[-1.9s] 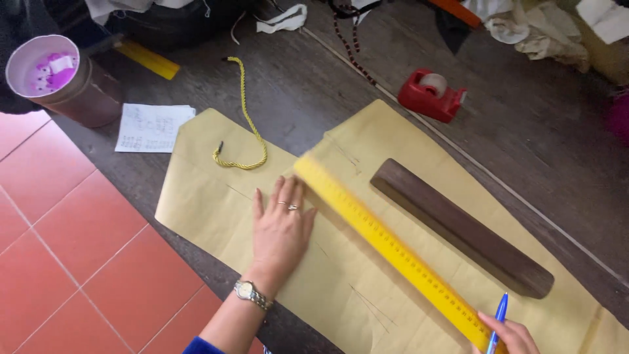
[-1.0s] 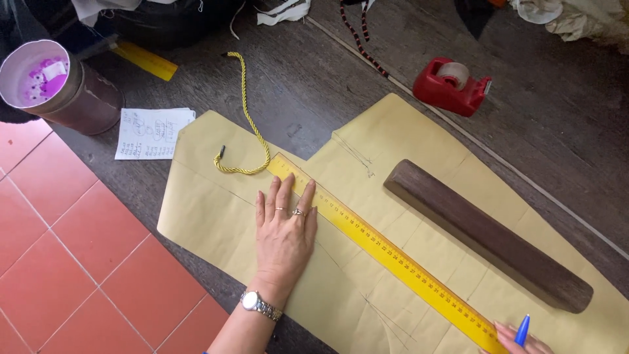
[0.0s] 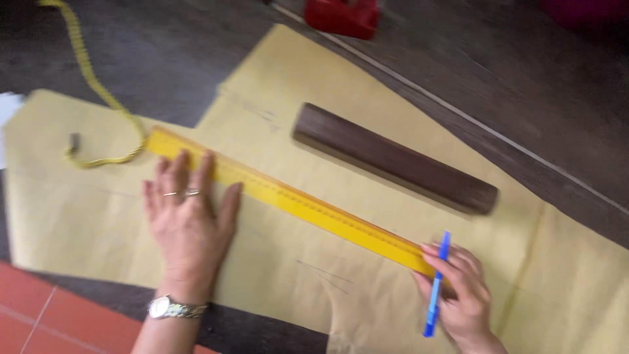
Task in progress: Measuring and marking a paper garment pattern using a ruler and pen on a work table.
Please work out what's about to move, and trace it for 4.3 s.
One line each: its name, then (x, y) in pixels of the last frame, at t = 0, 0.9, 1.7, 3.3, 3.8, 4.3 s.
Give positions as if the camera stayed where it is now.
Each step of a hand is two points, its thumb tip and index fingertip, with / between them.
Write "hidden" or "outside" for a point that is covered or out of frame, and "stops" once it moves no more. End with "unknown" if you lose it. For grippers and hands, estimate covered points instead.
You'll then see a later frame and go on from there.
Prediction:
long yellow ruler: (295, 203) (290, 198) (290, 198) (309, 206) (297, 199) (287, 197)
left hand: (236, 184)/(205, 155) (235, 185)/(205, 155) (234, 185)/(204, 154) (237, 183)/(206, 152) (241, 182)/(210, 153) (270, 195)/(202, 152)

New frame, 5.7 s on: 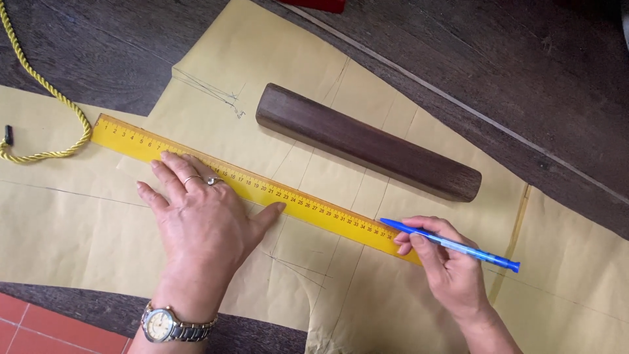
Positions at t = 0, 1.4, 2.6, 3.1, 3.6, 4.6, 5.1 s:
long yellow ruler: (260, 191) (283, 197) (291, 209) (267, 192) (268, 192) (495, 17) (491, 105)
blue ballpoint pen: (450, 245) (292, 167) (248, 140) (422, 213) (436, 223) (556, 196) (587, 211)
left hand: (284, 207)/(186, 163) (289, 202)/(191, 158) (287, 203)/(197, 155) (288, 203)/(190, 158) (285, 204)/(184, 157) (257, 219)/(190, 176) (251, 218)/(200, 174)
right hand: (415, 240)/(404, 224) (260, 173)/(256, 165) (218, 152)/(219, 153) (390, 220)/(379, 211) (400, 230)/(393, 220) (509, 190)/(545, 177) (559, 180)/(563, 160)

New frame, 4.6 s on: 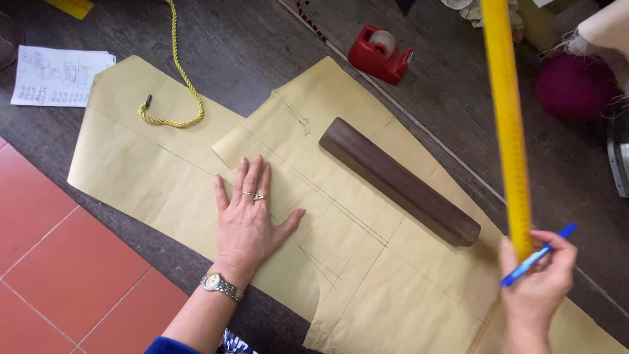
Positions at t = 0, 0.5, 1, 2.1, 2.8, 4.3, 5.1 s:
long yellow ruler: (507, 113) (497, 171) (501, 186) stops
blue ballpoint pen: (539, 255) (560, 266) (421, 238) (422, 239) (423, 239) (288, 120) (289, 123)
left hand: (302, 210)/(265, 163) (300, 207)/(272, 164) (291, 205)/(269, 158) (280, 192)/(266, 153) (280, 192)/(266, 153) (284, 186)/(262, 147) (283, 188)/(262, 149)
right hand: (502, 243)/(532, 237) (541, 237)/(545, 223) (388, 226)/(389, 223) (391, 230)/(390, 228) (391, 228)/(389, 227) (261, 123)/(258, 121) (264, 125)/(261, 122)

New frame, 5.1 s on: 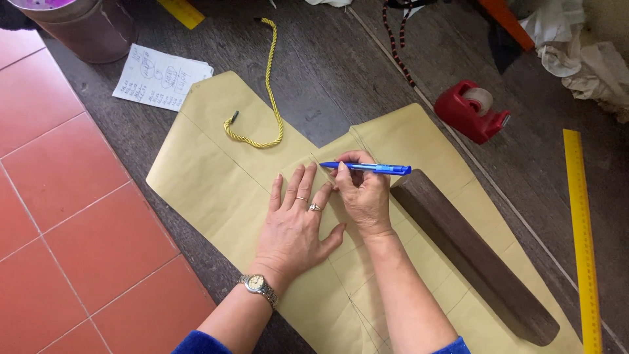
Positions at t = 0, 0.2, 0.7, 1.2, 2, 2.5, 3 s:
long yellow ruler: (583, 246) (583, 246) (583, 246) (583, 246) (597, 285) (573, 274) (530, 234)
blue ballpoint pen: (366, 167) (364, 169) (573, 230) (531, 213) (542, 206) stops
right hand: (340, 163)/(337, 160) (339, 164)/(336, 160) (582, 229)/(576, 218) (544, 224)/(551, 211) outside outside outside

